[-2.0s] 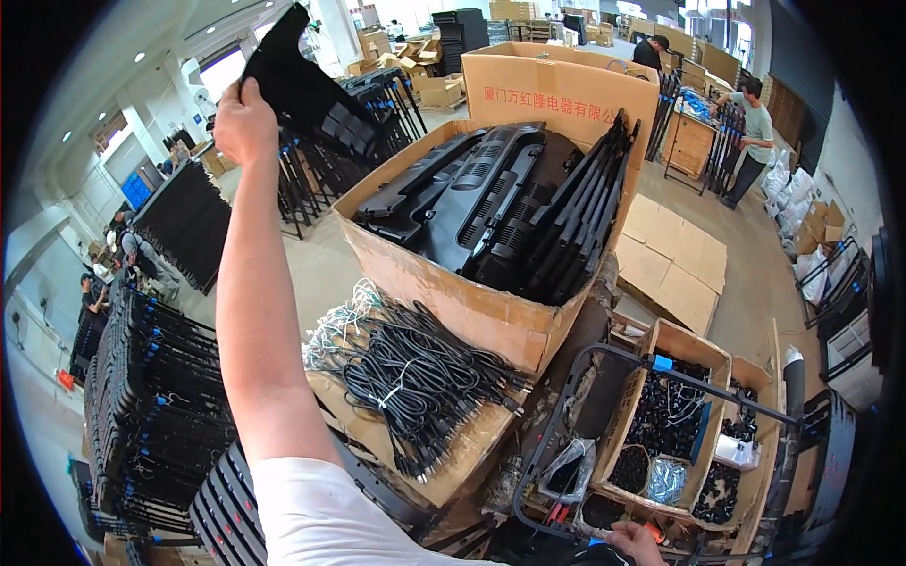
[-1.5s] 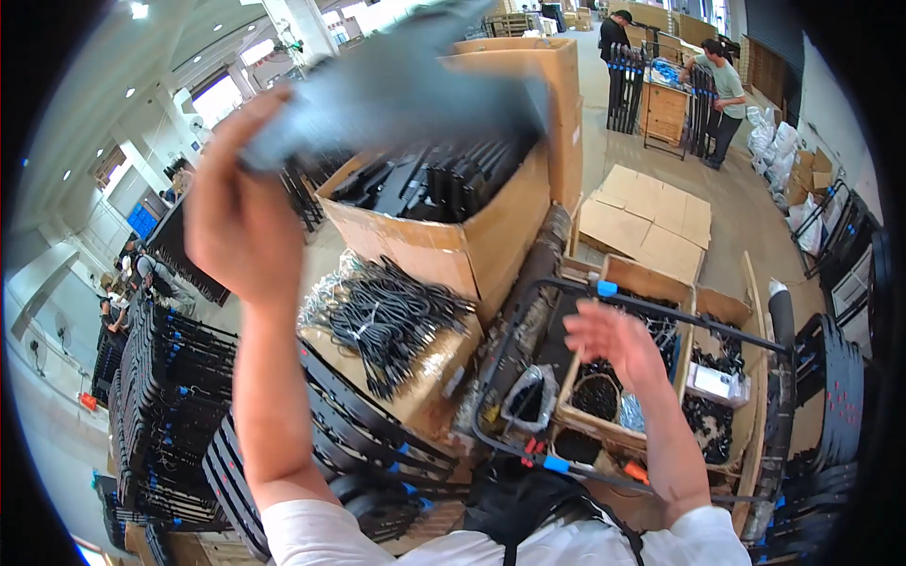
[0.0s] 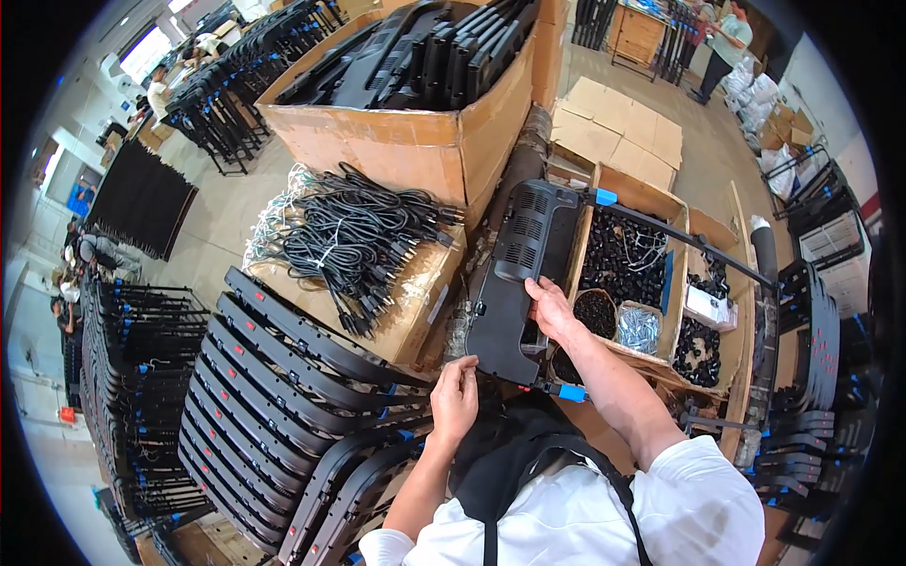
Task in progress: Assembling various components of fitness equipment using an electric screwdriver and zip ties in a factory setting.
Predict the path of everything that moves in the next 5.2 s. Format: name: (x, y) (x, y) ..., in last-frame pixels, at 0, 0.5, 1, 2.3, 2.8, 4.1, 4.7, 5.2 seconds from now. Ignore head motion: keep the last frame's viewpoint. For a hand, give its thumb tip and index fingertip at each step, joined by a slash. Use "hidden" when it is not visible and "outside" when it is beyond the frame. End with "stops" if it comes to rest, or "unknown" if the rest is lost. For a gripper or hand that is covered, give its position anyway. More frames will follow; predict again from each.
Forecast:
orange power screwdriver: (636, 392) (636, 392) (636, 392) (631, 392) (634, 407) (687, 416) (670, 427) (679, 400)
handful of small black screws: hidden hidden hidden hidden (577, 372) (566, 376) (573, 395) (587, 388)
left hand: (470, 371)/(472, 361) (568, 331)/(570, 324) (564, 374)/(583, 370) (567, 369)/(558, 373) (589, 370)/(586, 379) (564, 346)/(575, 355) (569, 372)/(579, 376) (580, 363)/(596, 364)
right hand: (527, 278)/(519, 276) (632, 295)/(626, 289) (635, 451)/(628, 448) (615, 381)/(611, 382) (616, 401)/(622, 393) (648, 416)/(661, 385) (635, 429)/(646, 399) (650, 404)/(663, 370)

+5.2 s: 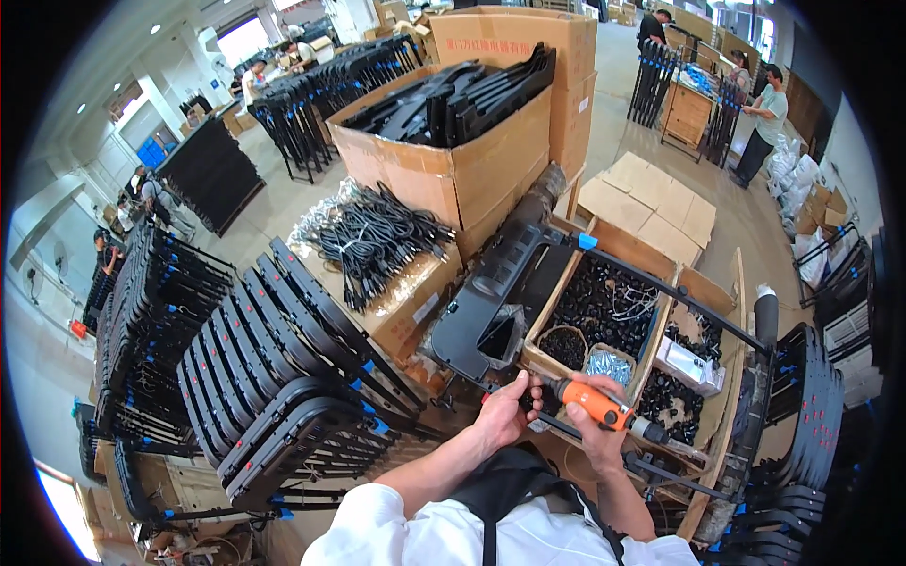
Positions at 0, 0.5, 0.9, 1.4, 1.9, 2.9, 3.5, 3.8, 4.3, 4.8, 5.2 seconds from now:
orange power screwdriver: (595, 405) (586, 321) (537, 267) (517, 249) (521, 246) (514, 251) (509, 253) (501, 255) (492, 256) (510, 246) (570, 304)
handful of small black screws: (527, 399) hidden hidden hidden hidden hidden hidden hidden hidden hidden (485, 357)
left hand: (523, 373)/(540, 379) (455, 310)/(461, 315) (460, 322)/(452, 316) (462, 321)/(456, 318) (462, 325)/(456, 321) (461, 330)/(455, 323) (463, 329)/(457, 321) (463, 328)/(458, 322) (464, 328)/(459, 324) (452, 320)/(453, 323) (482, 341)/(495, 339)
right hand: (571, 410)/(589, 380) (562, 325)/(581, 297) (515, 276)/(530, 251) (496, 261)/(505, 237) (500, 259)/(510, 236) (494, 262)/(503, 240) (489, 265)/(497, 244) (483, 268)/(488, 247) (476, 271)/(477, 256) (490, 259)/(497, 235) (550, 308)/(564, 282)

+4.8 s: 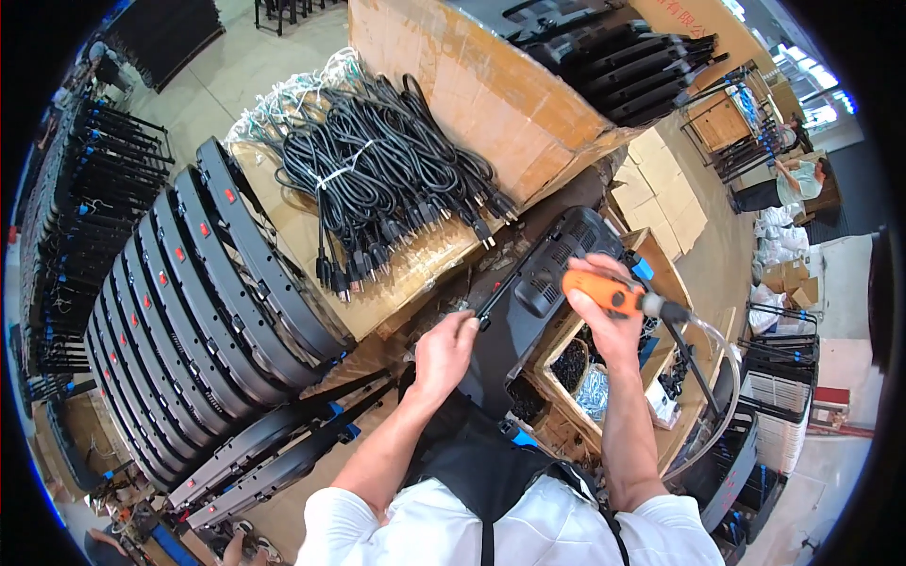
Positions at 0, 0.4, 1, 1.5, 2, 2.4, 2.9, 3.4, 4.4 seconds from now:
orange power screwdriver: (606, 293) (638, 393) (617, 469) (592, 487) (565, 494) (563, 485) (578, 477) (559, 467) (534, 447)
handful of small black screws: hidden (507, 389) (517, 459) (493, 458) (492, 450) (491, 452) hidden hidden (453, 422)
left hand: (473, 326)/(468, 322) (509, 369)/(523, 369) (526, 443)/(537, 443) (500, 430)/(507, 441) (498, 426)/(508, 434) (496, 426)/(509, 434) (497, 383)/(504, 371) (492, 382)/(500, 374) (465, 396)/(470, 398)
right hand: (573, 296)/(590, 260) (620, 393)/(639, 360) (602, 473)/(621, 445) (569, 490)/(592, 463) (538, 493)/(561, 469) (536, 482)/(559, 460) (551, 475)/(578, 450) (530, 467)/(552, 440) (507, 449)/(515, 428)

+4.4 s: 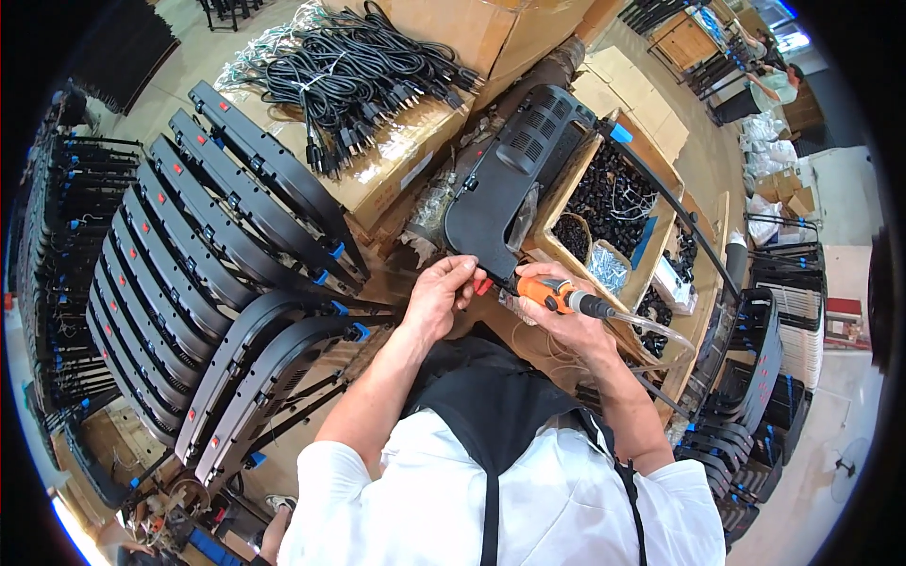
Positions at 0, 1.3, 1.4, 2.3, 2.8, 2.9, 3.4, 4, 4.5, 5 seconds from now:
orange power screwdriver: (551, 293) (541, 270) (535, 265) (511, 260) (543, 253) (550, 253) (534, 198) (494, 183) (493, 186) (535, 222)
handful of small black screws: (462, 293) (473, 299) (473, 302) (463, 301) (470, 271) (472, 269) (488, 268) (468, 278) (459, 280) (456, 267)
left hand: (468, 260)/(474, 265) (467, 271)/(482, 279) (469, 273)/(483, 282) (461, 267)/(474, 277) (462, 239)/(475, 243) (466, 237)/(479, 241) (480, 238)/(496, 238) (471, 250)/(479, 252) (457, 246)/(468, 255) (447, 235)/(462, 237)
right hand: (523, 301)/(526, 274) (509, 281)/(516, 243) (503, 277)/(509, 239) (487, 275)/(485, 249) (512, 267)/(519, 223) (515, 265)/(522, 222) (502, 206)/(511, 168) (468, 200)/(468, 174) (469, 206)/(467, 180) (500, 236)/(509, 195)

